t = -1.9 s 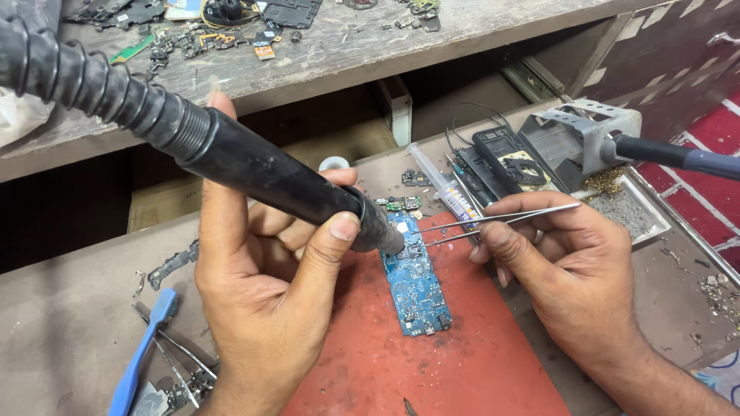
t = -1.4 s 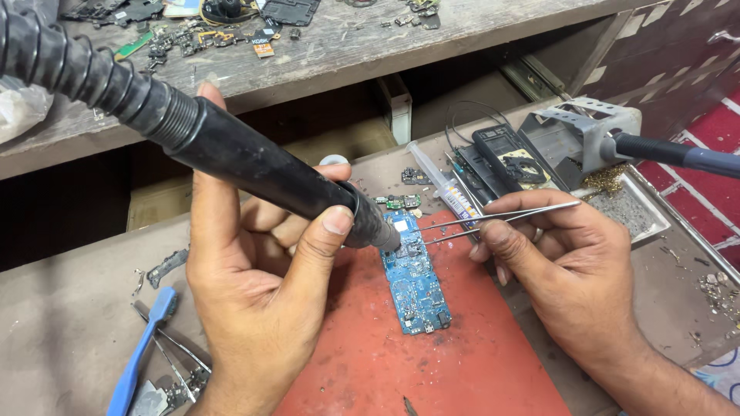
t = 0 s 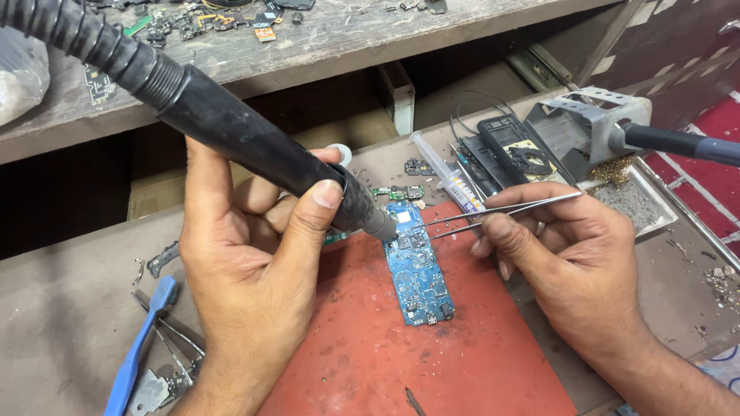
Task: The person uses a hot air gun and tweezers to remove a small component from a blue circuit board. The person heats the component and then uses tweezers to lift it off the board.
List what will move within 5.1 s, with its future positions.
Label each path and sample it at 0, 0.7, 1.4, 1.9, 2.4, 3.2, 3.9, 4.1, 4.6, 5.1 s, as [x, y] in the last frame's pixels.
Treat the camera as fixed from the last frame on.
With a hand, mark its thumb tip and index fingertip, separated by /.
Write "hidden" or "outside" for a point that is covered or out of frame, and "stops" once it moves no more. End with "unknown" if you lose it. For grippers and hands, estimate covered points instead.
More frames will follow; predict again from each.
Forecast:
left hand: [329, 181]/[208, 82] [322, 190]/[214, 95] [332, 194]/[223, 93] [339, 199]/[231, 100] [339, 197]/[227, 99] [337, 209]/[227, 118] [332, 195]/[218, 106] [332, 191]/[215, 99] [329, 185]/[208, 92] [325, 199]/[209, 113]

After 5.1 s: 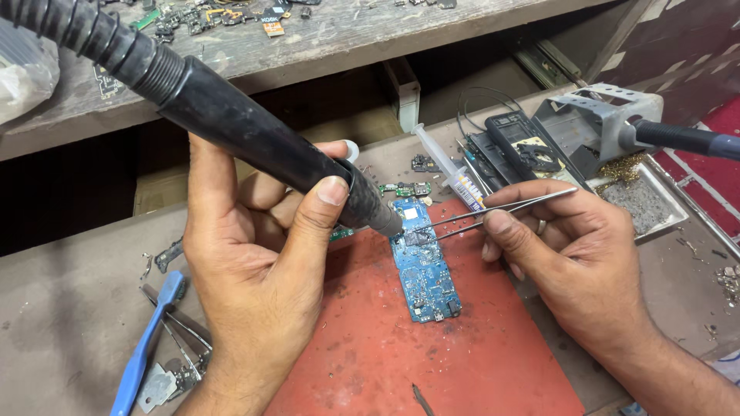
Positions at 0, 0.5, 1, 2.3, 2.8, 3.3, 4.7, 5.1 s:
left hand: [329, 194]/[213, 106] [334, 183]/[215, 90] stops

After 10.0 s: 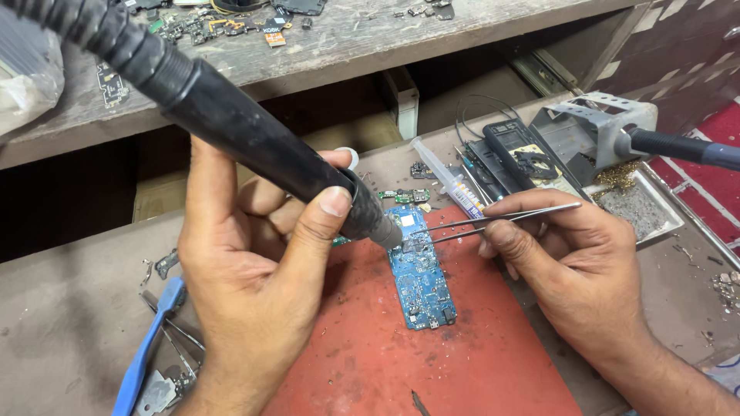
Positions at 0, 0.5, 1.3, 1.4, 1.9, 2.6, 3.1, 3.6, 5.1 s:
metal tweezers: [502, 220] [500, 220] [480, 224] [479, 225] [486, 222] [479, 221] stops
left hand: [334, 198]/[220, 96] [335, 194]/[222, 92] [323, 202]/[215, 100] [330, 182]/[212, 70] [328, 190]/[211, 82] [331, 194]/[220, 90] [326, 185]/[210, 81] [335, 196]/[222, 93] [321, 199]/[214, 99]
right hand: [497, 232]/[493, 213] [495, 233]/[491, 215] [478, 232]/[476, 218] [477, 232]/[475, 218] [482, 230]/[479, 212] [479, 228]/[481, 211] [479, 231]/[481, 211] [479, 229]/[481, 212] [478, 225]/[480, 208]

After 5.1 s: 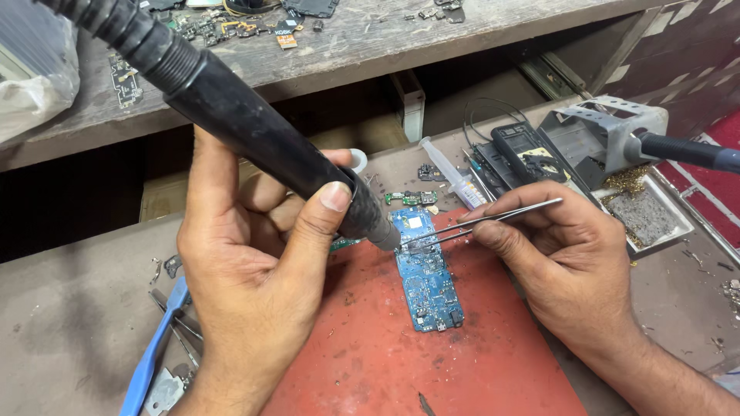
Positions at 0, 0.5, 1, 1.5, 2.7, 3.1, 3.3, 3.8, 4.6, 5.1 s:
metal tweezers: [484, 221] [482, 223] [482, 222] [482, 222] [482, 221] [490, 219] [524, 204] [527, 203] [515, 213] [514, 212]
tiny circuit component: [402, 248] [402, 248] [402, 248] [402, 248] [407, 247] [408, 243] [459, 228] stops
left hand: [332, 198]/[228, 99] [329, 187]/[223, 84] [334, 188]/[223, 81] [336, 186]/[222, 77] [331, 199]/[227, 99] [332, 181]/[221, 69] [328, 199]/[224, 99] [334, 189]/[226, 82] [337, 199]/[228, 102] [338, 183]/[218, 84]
right hand: [487, 227]/[489, 210] [485, 230]/[484, 214] [485, 230]/[485, 214] [483, 229]/[485, 211] [485, 228]/[486, 210] [493, 225]/[498, 208] [525, 209]/[534, 192] [524, 206]/[537, 191] [513, 221]/[524, 202] [511, 223]/[520, 205]

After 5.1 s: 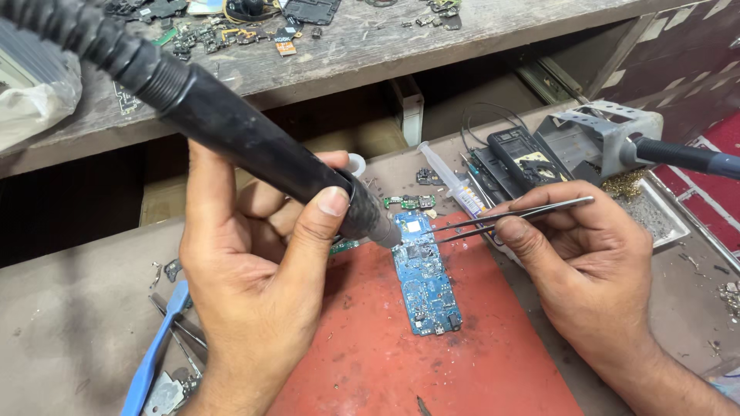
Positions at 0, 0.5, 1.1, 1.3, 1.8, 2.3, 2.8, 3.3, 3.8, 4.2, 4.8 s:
black hot air gun: [264, 147] [273, 157] [261, 151] [260, 151] [258, 143] [264, 149] [273, 156] [289, 164] [281, 159] [298, 170] [298, 173]
left hand: [336, 189]/[217, 92] [346, 191]/[222, 84] [330, 203]/[221, 113] [334, 191]/[218, 92] [330, 197]/[221, 99] [342, 189]/[220, 81] [342, 209]/[235, 116] [356, 212]/[249, 115] [347, 203]/[243, 108] [364, 217]/[238, 114] [362, 217]/[235, 120]
right hand: [508, 227]/[517, 209] [507, 227]/[515, 207] [512, 224]/[519, 203] [511, 225]/[522, 203] [511, 225]/[519, 204] [510, 230]/[519, 207] [511, 227]/[521, 206] [517, 226]/[533, 184] [524, 222]/[540, 189] [521, 221]/[543, 195] [524, 222]/[538, 197]

